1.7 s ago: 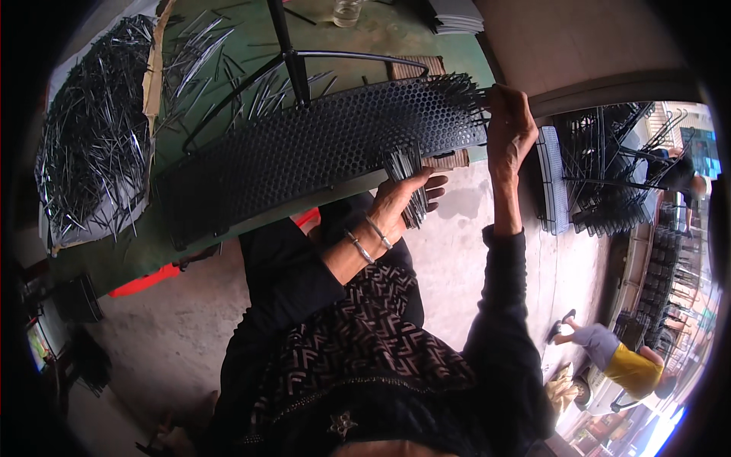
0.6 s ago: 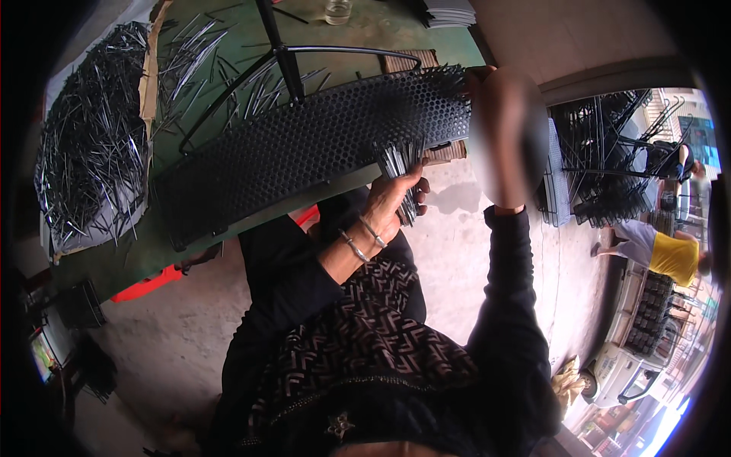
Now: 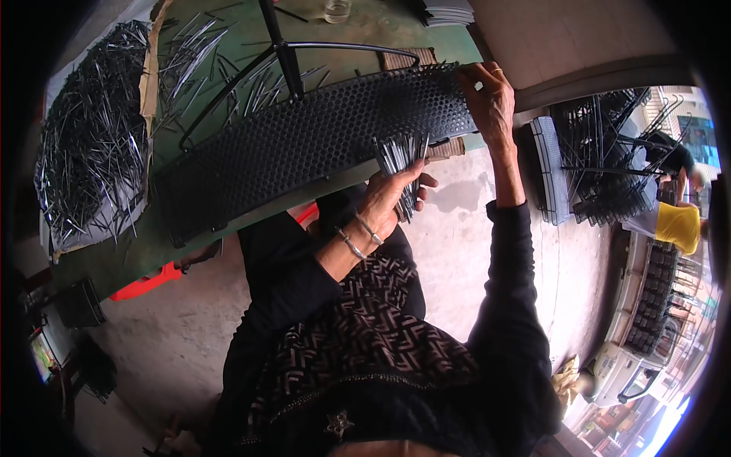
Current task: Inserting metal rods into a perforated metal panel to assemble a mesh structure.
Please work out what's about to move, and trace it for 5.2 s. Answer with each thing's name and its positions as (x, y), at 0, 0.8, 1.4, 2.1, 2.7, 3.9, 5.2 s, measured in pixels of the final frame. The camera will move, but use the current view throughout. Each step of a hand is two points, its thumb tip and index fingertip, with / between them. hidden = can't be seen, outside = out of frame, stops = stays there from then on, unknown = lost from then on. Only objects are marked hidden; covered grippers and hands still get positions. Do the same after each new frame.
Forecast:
left hand: (422, 160)/(427, 163) (421, 160)/(430, 163) (422, 155)/(428, 159) (422, 155)/(427, 160) (434, 167)/(436, 165) (426, 162)/(427, 165) (437, 171)/(441, 171)
right hand: (463, 76)/(461, 69) (468, 74)/(471, 71) (461, 71)/(464, 66) (470, 78)/(475, 74) (446, 144)/(443, 147) (474, 89)/(474, 81) (450, 151)/(445, 153)

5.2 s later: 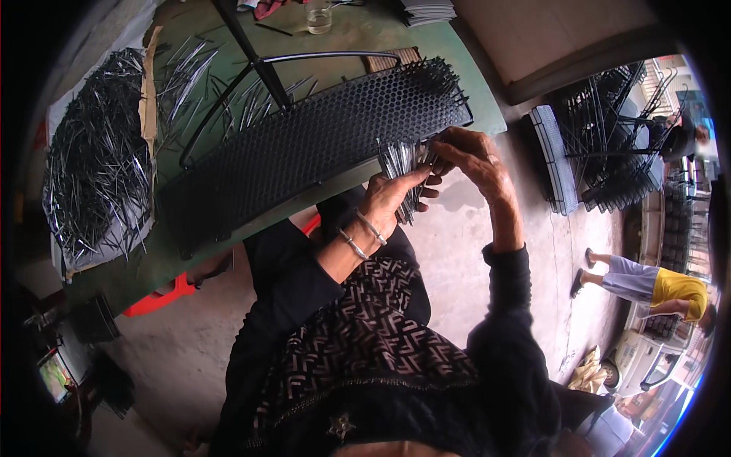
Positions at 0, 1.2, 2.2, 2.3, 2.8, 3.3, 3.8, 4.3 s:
thin metal rod: hidden hidden hidden hidden (437, 167) (449, 149) (467, 100) (467, 100)
left hand: (428, 167)/(433, 167) (412, 159)/(420, 159) (423, 165)/(426, 163) (424, 165)/(429, 168) (433, 173)/(435, 176) (426, 160)/(428, 159) stops
right hand: (438, 145)/(435, 148) (473, 95)/(470, 88) (457, 99)/(464, 90) (437, 131)/(434, 124) (446, 151)/(440, 155) (473, 131)/(468, 132) (491, 96)/(488, 91) (486, 94)/(483, 91)

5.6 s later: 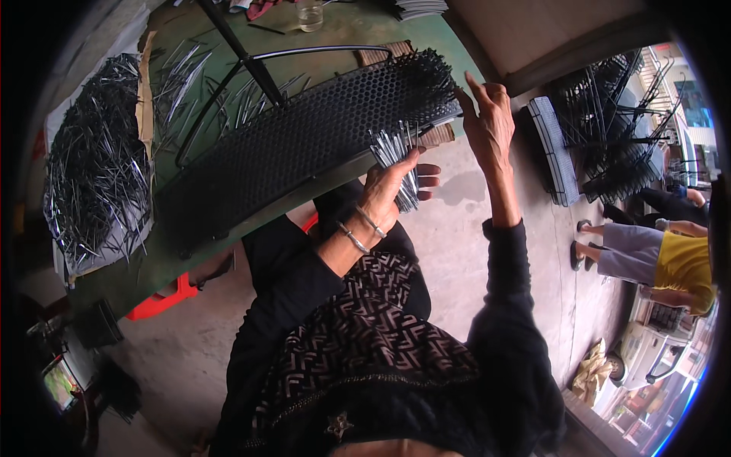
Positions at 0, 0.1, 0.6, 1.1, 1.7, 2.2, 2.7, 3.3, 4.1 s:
thin metal rod: hidden hidden (424, 147) (476, 111) (466, 97) (456, 96) hidden hidden hidden
thin metal rod: hidden hidden hidden hidden hidden hidden hidden (428, 154) (458, 100)
left hand: (418, 151)/(424, 152) (418, 153)/(426, 152) (430, 162)/(434, 159) (412, 142)/(422, 146) (410, 153)/(414, 152) (413, 154)/(417, 156) (419, 154)/(425, 158) (417, 152)/(423, 156) (411, 156)/(417, 158)
right hand: (457, 92)/(462, 78) (451, 104)/(455, 89) (434, 138)/(428, 138) (502, 101)/(500, 101) (489, 92)/(488, 91) (469, 92)/(465, 87) (428, 131)/(428, 135) (449, 136)/(445, 138) (483, 96)/(481, 93)

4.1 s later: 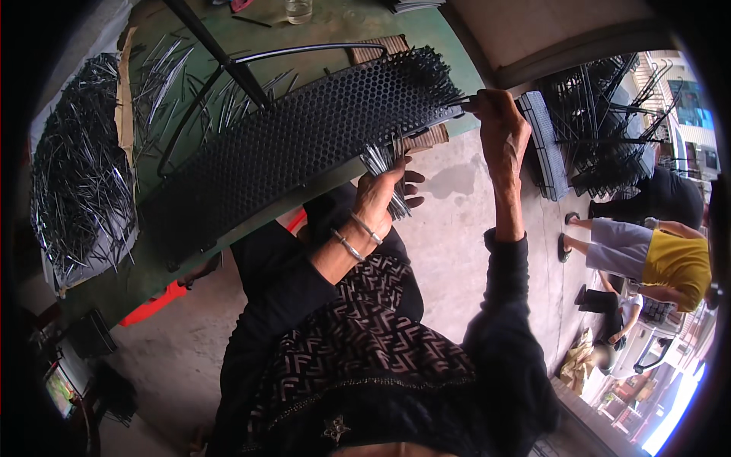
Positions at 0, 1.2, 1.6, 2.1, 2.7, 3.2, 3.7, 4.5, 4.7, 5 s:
thin metal rod: hidden hidden (463, 123) (459, 103) hidden hidden hidden hidden hidden hidden
thin metal rod: hidden hidden hidden hidden hidden (428, 139) (452, 79) hidden hidden hidden
left hand: (405, 160)/(411, 161) (414, 162)/(418, 164) (401, 154)/(409, 153) (404, 153)/(411, 158) (414, 161)/(419, 160) (401, 146)/(415, 151) (397, 156)/(407, 155) (393, 148)/(405, 154) (396, 146)/(408, 151) (403, 156)/(411, 155)
right hand: (483, 100)/(481, 96) (450, 109)/(459, 93) (489, 112)/(489, 109) (489, 94)/(489, 92) (447, 116)/(448, 104) (458, 117)/(451, 114) (468, 76)/(470, 70) (449, 80)/(450, 71) (447, 85)/(450, 69) (409, 132)/(407, 133)

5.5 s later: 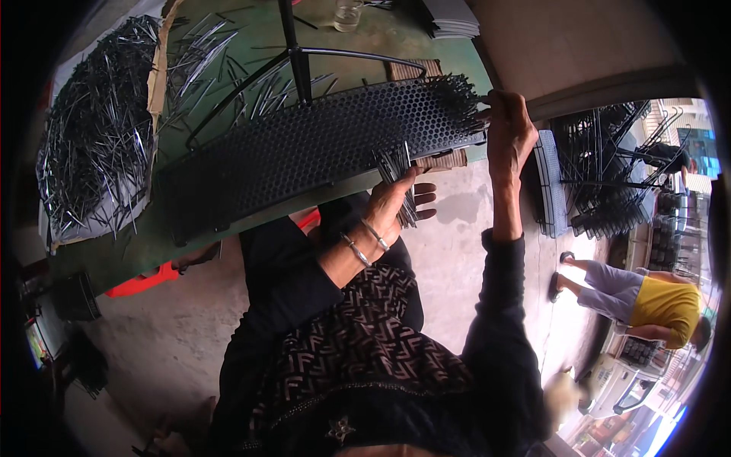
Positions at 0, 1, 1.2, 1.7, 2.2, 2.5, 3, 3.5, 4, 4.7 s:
thin metal rod: hidden hidden hidden hidden hidden (423, 154) (433, 151) (466, 98) hidden hidden
right hand: (495, 100)/(493, 96) (485, 93)/(483, 89) (485, 93)/(483, 87) (468, 90)/(469, 85) (466, 94)/(471, 78) (434, 147)/(427, 145) (452, 127)/(446, 128) (482, 88)/(480, 85) (464, 87)/(464, 80) (435, 142)/(429, 145)

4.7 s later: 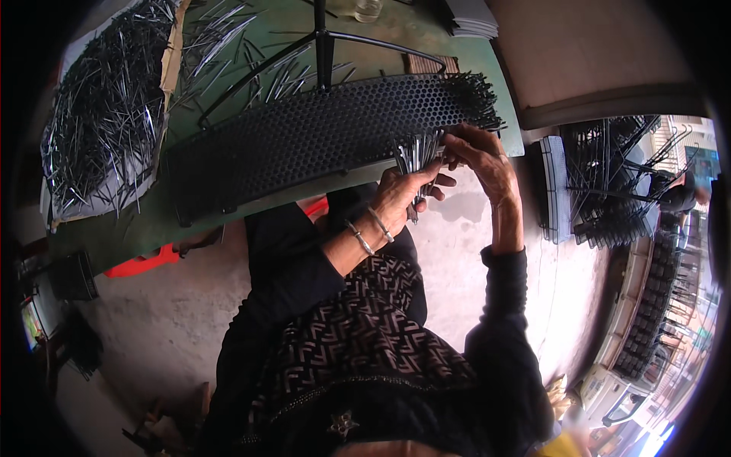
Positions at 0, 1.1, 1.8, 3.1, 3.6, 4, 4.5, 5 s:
bundle of thin metal rods: (417, 165) (412, 169) (407, 161) (412, 170) (412, 175) (413, 173) (411, 166) (403, 156)
left hand: (441, 163)/(445, 166) (429, 164)/(442, 166) (426, 152)/(436, 163) (428, 157)/(440, 166) (427, 164)/(439, 168) (430, 168)/(441, 169) (430, 160)/(438, 171) (421, 150)/(433, 158)
right hand: (450, 137)/(443, 140) (492, 83)/(490, 77) (469, 95)/(468, 87) (490, 83)/(487, 81) (490, 71)/(488, 68) (478, 65)/(474, 62) (461, 69)/(460, 63) (460, 68)/(457, 61)

